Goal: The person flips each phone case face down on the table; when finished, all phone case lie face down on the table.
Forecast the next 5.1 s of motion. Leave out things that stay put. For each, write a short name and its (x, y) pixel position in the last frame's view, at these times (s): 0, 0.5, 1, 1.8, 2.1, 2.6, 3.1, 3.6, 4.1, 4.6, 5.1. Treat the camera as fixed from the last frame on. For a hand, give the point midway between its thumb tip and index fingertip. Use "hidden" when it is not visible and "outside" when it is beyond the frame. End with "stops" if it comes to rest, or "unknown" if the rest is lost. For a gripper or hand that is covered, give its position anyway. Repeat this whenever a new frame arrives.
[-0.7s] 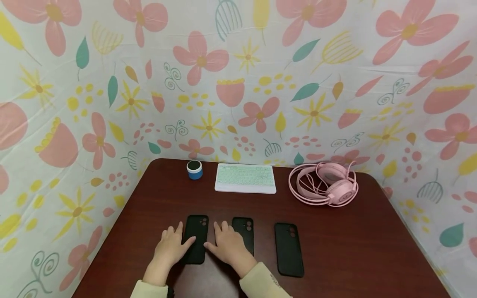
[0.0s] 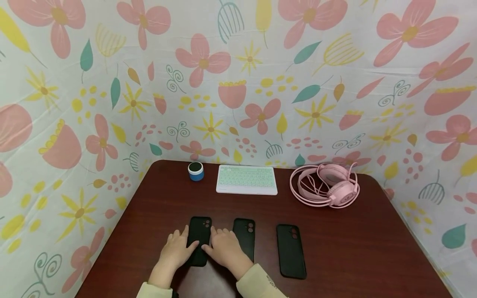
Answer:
black phone case: (198, 240) (198, 239) (199, 238) (200, 236) (200, 235) (201, 234) (205, 235) (207, 236) (208, 238) stops
left hand: (200, 234) (201, 233) (200, 231) (207, 227) (209, 228) (212, 228) (217, 228) (218, 229) (208, 227) (208, 235) (213, 237)
right hand: (215, 238) (215, 238) (216, 238) (214, 237) (215, 236) (212, 228) (212, 230) (214, 234) (216, 232) (219, 231) (219, 229)

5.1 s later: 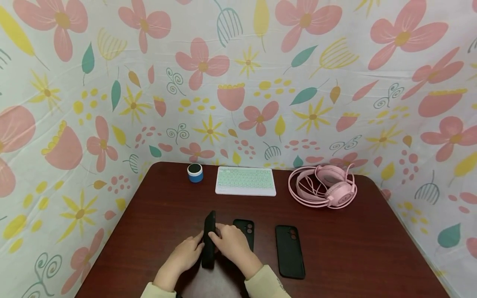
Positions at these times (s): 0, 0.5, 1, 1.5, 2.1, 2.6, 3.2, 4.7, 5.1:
black phone case: (209, 239) (209, 237) (207, 233) (205, 231) (203, 230) (203, 232) (203, 237) stops
left hand: (213, 237) (214, 236) (212, 231) (207, 228) (205, 229) (204, 231) (205, 235) stops
right hand: (219, 229) (218, 227) (218, 224) (220, 222) (221, 220) (221, 224) (221, 230) stops

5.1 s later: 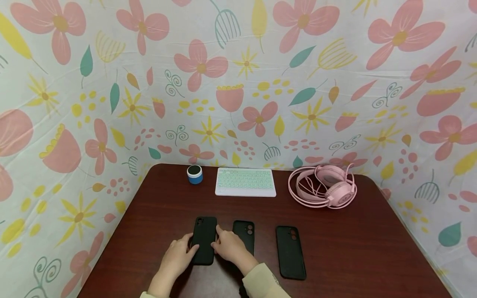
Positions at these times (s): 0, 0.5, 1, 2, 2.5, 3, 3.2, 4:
left hand: (204, 240) (207, 237) (232, 239) (244, 243) (244, 245) (244, 243) stops
right hand: (221, 235) (224, 234) (255, 225) (258, 235) (259, 237) (259, 237) (258, 236) (253, 236)

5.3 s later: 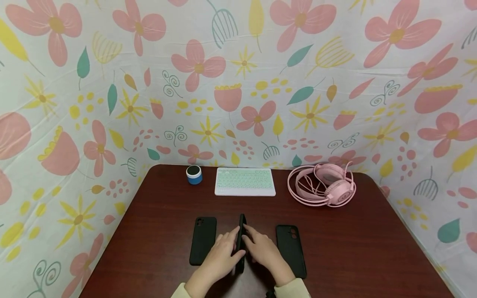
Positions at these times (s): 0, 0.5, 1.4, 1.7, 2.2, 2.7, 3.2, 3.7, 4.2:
left hand: (251, 239) (254, 240) (244, 240) (247, 247) (250, 251) (249, 251) (248, 248) (245, 243) (242, 242)
right hand: (249, 230) (252, 226) (252, 230) (252, 231) (253, 231) (256, 229) stops

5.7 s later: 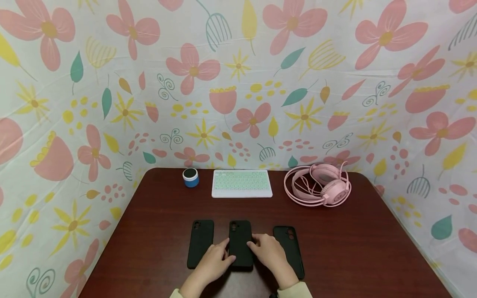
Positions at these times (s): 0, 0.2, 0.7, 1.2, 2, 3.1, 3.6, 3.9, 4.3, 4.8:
left hand: (241, 249) (241, 249) (241, 249) (239, 248) (240, 254) (279, 261) (287, 262) (288, 264) (289, 264) (289, 257)
right hand: (256, 240) (256, 240) (256, 241) (256, 244) (256, 245) (301, 233) (305, 240) (302, 240) stops

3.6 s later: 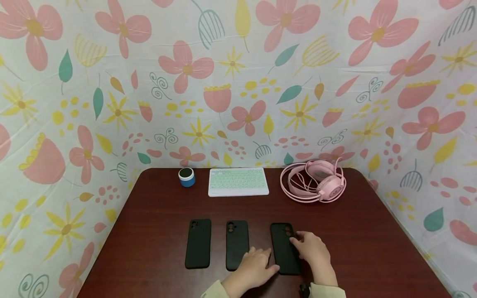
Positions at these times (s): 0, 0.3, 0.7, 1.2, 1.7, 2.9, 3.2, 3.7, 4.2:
black phone case: (285, 248) (284, 248) (283, 248) (282, 245) stops
left hand: (284, 259) (286, 260) (287, 261) (286, 254) (285, 249) (286, 250) (287, 249) (289, 249) (292, 252)
right hand: (301, 236) (299, 237) (299, 240) (298, 239) (294, 237) (287, 237) (286, 234) (287, 229) (287, 229)

